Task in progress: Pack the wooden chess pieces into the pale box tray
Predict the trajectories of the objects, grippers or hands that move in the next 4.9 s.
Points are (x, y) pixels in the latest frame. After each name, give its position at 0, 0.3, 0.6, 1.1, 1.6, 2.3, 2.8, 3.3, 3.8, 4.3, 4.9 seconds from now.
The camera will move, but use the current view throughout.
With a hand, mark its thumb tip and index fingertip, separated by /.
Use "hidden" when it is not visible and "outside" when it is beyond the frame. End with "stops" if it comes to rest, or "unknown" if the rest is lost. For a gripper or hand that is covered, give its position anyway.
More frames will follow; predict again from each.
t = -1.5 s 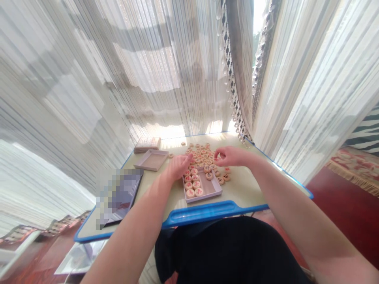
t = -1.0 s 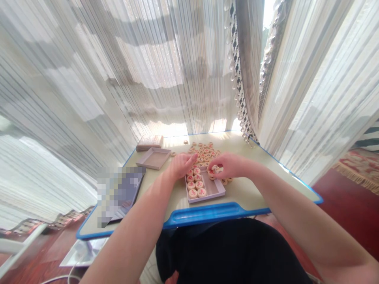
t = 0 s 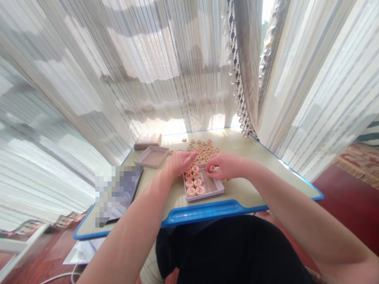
round wooden chess piece: (211, 171) (210, 170) (211, 170) hidden hidden (212, 173) (212, 173) (212, 173) (212, 173) (212, 173) (211, 179)
left hand: (196, 153)/(188, 165) (197, 154)/(188, 166) (197, 154)/(189, 166) (197, 154)/(189, 166) (191, 157)/(193, 162) (192, 160)/(192, 160) (191, 160)/(192, 151) (195, 156)/(194, 155) (203, 158)/(202, 150) (191, 148)/(190, 152) (188, 150)/(186, 158)
right hand: (212, 175)/(209, 174) (212, 174)/(208, 174) (211, 175)/(208, 173) (207, 179)/(207, 179) (207, 178)/(206, 177) (204, 168)/(200, 158) (204, 166)/(200, 156) (209, 158)/(203, 151) (205, 161)/(202, 156) (206, 158)/(206, 152) (211, 183)/(210, 178)

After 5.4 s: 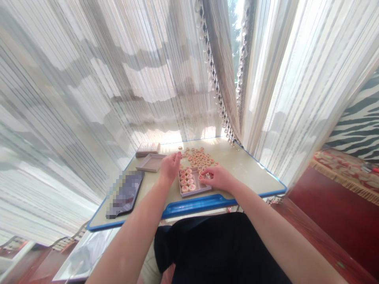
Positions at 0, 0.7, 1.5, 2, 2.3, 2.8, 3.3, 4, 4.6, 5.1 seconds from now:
left hand: (179, 153)/(182, 161) (178, 159)/(179, 169) (178, 158)/(182, 167) (180, 158)/(181, 168) (179, 158)/(181, 169) (179, 158)/(181, 169) (180, 158)/(181, 169) (181, 159)/(181, 169) (184, 160)/(179, 172) (184, 160)/(178, 172)
right hand: (202, 181)/(201, 176) (200, 186)/(202, 183) stops

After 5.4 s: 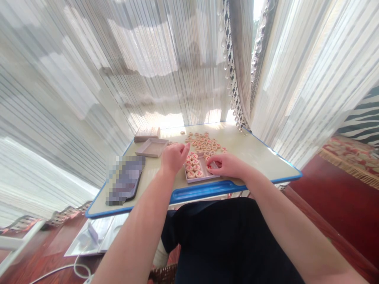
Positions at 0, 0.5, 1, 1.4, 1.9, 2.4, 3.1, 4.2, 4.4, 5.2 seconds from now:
left hand: (189, 145)/(182, 157) (189, 146)/(184, 157) (189, 146)/(183, 158) (189, 146)/(184, 158) (186, 146)/(182, 158) (181, 145)/(179, 139) (176, 153)/(183, 147) (176, 154)/(184, 149) (177, 153)/(185, 150) (187, 145)/(191, 154)
right hand: (210, 170)/(209, 168) (211, 170)/(210, 169) (212, 169)/(212, 169) (212, 169)/(213, 169) (223, 147)/(221, 151) (223, 149)/(220, 149) (220, 155)/(219, 155) (218, 155)/(217, 155) stops

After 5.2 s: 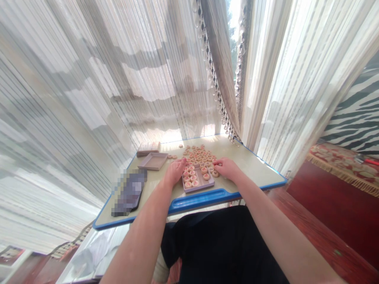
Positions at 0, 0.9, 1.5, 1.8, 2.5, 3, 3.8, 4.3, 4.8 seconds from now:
left hand: (185, 158)/(189, 166) (192, 162)/(191, 163) (192, 163)/(190, 163) (193, 164)/(190, 166) (182, 157)/(184, 165) (184, 158)/(183, 168) (193, 162)/(192, 164) (191, 161)/(190, 164) (189, 161)/(189, 165)
right hand: (216, 166)/(213, 165) (215, 168)/(213, 164) (207, 174)/(205, 169) (207, 180)/(204, 177) (207, 178)/(205, 176) (206, 179)/(206, 175) (205, 176)/(204, 173) (218, 164)/(216, 162) (204, 183)/(202, 185)

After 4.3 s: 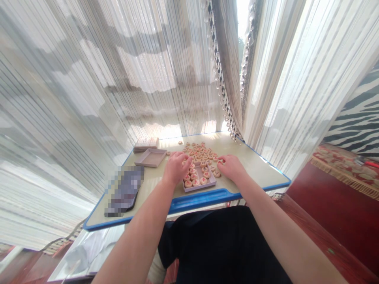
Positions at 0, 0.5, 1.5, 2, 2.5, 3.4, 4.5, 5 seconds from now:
left hand: (191, 159)/(190, 162) (189, 158)/(188, 162) (188, 160)/(188, 164) (187, 158)/(187, 163) (185, 157)/(185, 162) (181, 158)/(181, 162) (175, 133)/(178, 140) (178, 151)/(182, 149)
right hand: (219, 162)/(217, 160) (204, 182)/(203, 184) (206, 181)/(206, 182) (209, 180)/(206, 184) (213, 180)/(209, 179) (224, 155)/(223, 158) (205, 155)/(204, 157) (204, 154)/(201, 152)

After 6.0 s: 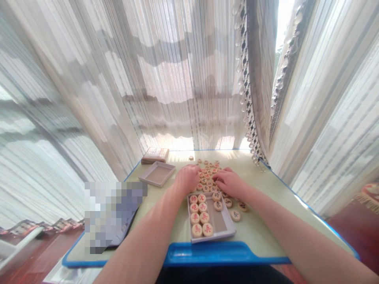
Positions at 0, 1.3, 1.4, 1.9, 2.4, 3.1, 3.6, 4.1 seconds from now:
round wooden chess piece: (243, 207) (243, 207) (243, 207) (243, 207) (247, 208) (242, 206) (220, 201) (220, 202)
left hand: (196, 173)/(202, 173) (213, 174)/(214, 172) (212, 174)/(214, 173) (204, 170)/(205, 172) (204, 171)/(201, 177) (204, 171)/(200, 178) (204, 172)/(200, 179) (206, 174)/(202, 181)
right hand: (216, 181)/(212, 181) (216, 175)/(213, 171) (217, 175)/(212, 173) (231, 186)/(228, 186) (242, 212)/(236, 209) (240, 210)/(236, 205) (220, 208)/(219, 203) (218, 206)/(218, 206)

